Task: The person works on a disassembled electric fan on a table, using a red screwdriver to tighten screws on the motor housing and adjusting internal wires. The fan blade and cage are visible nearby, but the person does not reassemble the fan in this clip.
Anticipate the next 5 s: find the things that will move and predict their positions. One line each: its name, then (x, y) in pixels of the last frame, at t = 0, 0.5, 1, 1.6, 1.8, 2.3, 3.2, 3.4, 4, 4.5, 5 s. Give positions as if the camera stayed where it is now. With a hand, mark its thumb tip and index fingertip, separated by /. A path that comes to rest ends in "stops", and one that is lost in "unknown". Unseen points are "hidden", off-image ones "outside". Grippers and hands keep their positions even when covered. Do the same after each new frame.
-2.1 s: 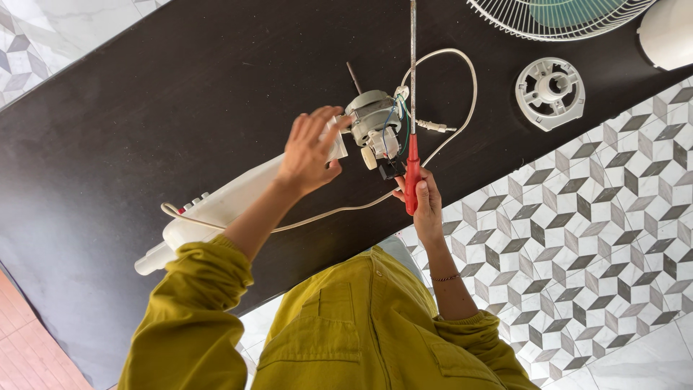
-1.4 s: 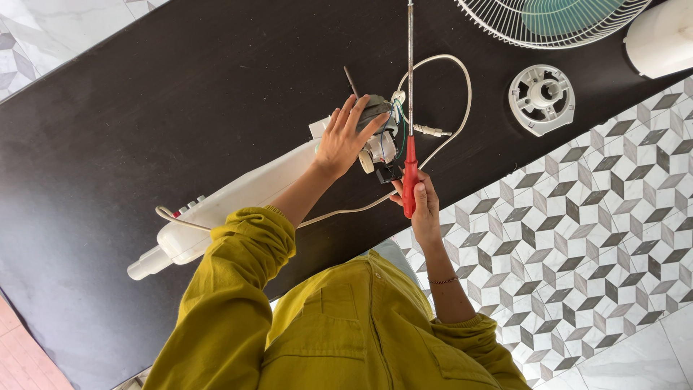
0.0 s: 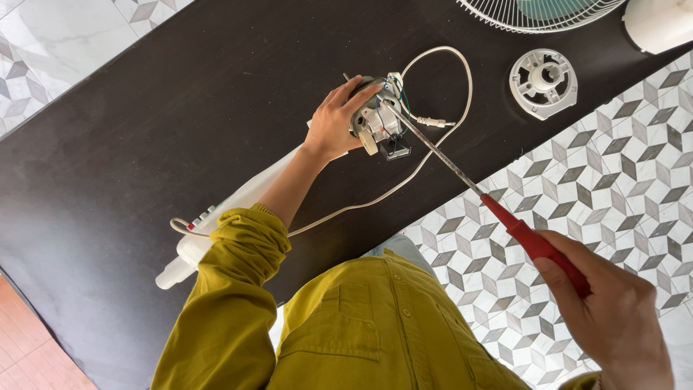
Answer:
red-handled screwdriver: (500, 212) (477, 208) (452, 193) (450, 187) (447, 185) (449, 177) (445, 180) (445, 179) (443, 180) (447, 176) (447, 176)
left hand: (370, 138)/(378, 86) (373, 131)/(375, 81) (371, 132)/(373, 82) (373, 130)/(374, 80) (372, 129)/(375, 79) (371, 129)/(374, 79) (370, 127)/(374, 75) stops
right hand: (541, 260)/(550, 234) (516, 270)/(538, 234) (487, 258)/(507, 218) (481, 248)/(502, 209) (475, 245)/(501, 209) (489, 244)/(516, 213) (487, 246)/(512, 211) (485, 251)/(512, 205) (488, 254)/(525, 221) (501, 253)/(539, 229) (499, 253)/(535, 224)

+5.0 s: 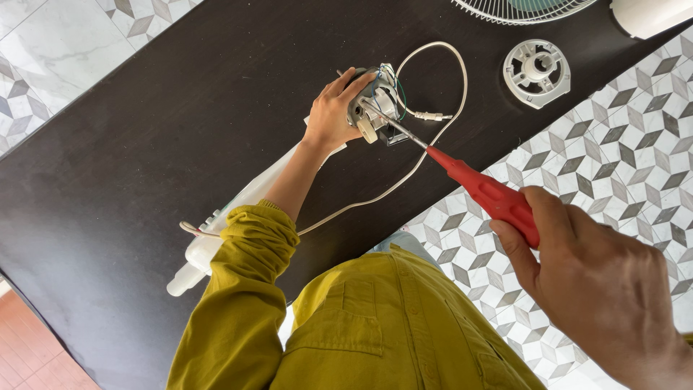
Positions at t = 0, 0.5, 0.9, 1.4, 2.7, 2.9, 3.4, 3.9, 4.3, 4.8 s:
red-handled screwdriver: (449, 165) (448, 169) (449, 168) (442, 172) (455, 201) (453, 206) (438, 211) (437, 209) stops
left hand: (372, 125)/(372, 75) (371, 126)/(373, 74) (370, 125)/(373, 74) (370, 124)/(376, 74) (365, 136)/(384, 95) (367, 135)/(384, 99) stops
right hand: (505, 237)/(539, 206) (495, 243)/(532, 203) (496, 232)/(531, 210) (477, 230)/(512, 210) (485, 250)/(502, 231) (477, 253)/(492, 233) (452, 254)/(469, 237) (455, 250)/(465, 240) (452, 247)/(463, 230) (445, 250)/(452, 237)

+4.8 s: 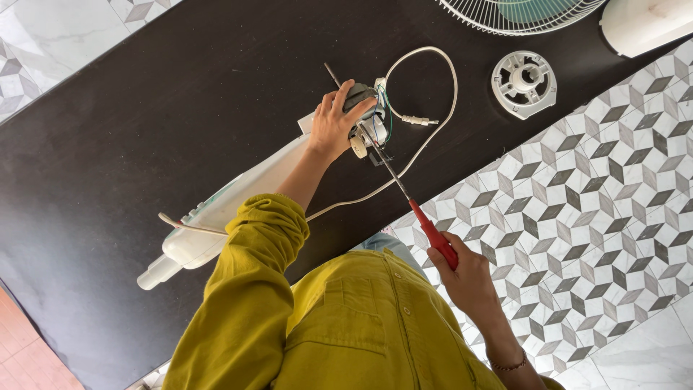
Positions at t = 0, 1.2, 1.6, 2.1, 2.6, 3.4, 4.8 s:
red-handled screwdriver: (419, 211) (420, 212) (418, 214) (418, 215) (422, 212) (462, 219) (479, 120)
left hand: (357, 135)/(375, 101) (359, 138)/(376, 102) (360, 137)/(377, 103) (358, 136)/(378, 102) (356, 134)/(377, 102) (340, 128)/(369, 88) (371, 226)/(362, 218)
right hand: (430, 251)/(438, 238) (442, 243)/(429, 241) (428, 255)/(433, 242) (431, 251)/(438, 235) (437, 249)/(440, 236) (480, 263)/(480, 245) (485, 157)/(493, 134)

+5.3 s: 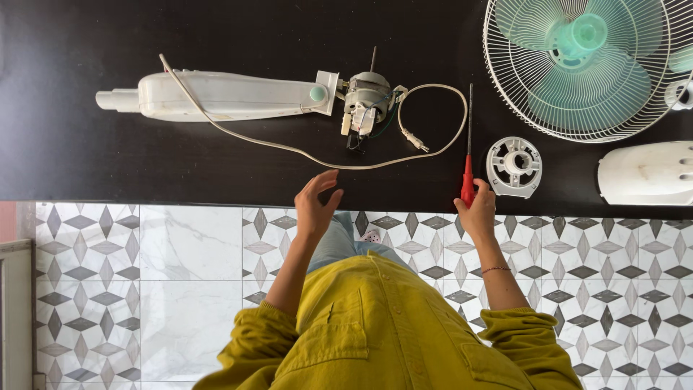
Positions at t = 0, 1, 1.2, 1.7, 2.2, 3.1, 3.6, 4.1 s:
white fan body with motor and cord: (262, 97) (262, 97) (262, 97) (262, 97) (262, 97) (270, 95) (271, 93) (269, 80)
left hand: (340, 192)/(335, 173) (341, 154)/(341, 139) (344, 151)/(342, 132) (343, 148)/(340, 125) (334, 157)/(329, 118) (287, 127)/(289, 89) (288, 128)/(290, 89) (287, 118)/(290, 79)
right hand: (456, 200)/(476, 180) (360, 169)/(361, 155) (355, 167)/(356, 153) (354, 167)/(357, 149) (375, 159)/(385, 138) (407, 102)/(390, 108) (411, 90)/(389, 101) (413, 55)/(392, 88)

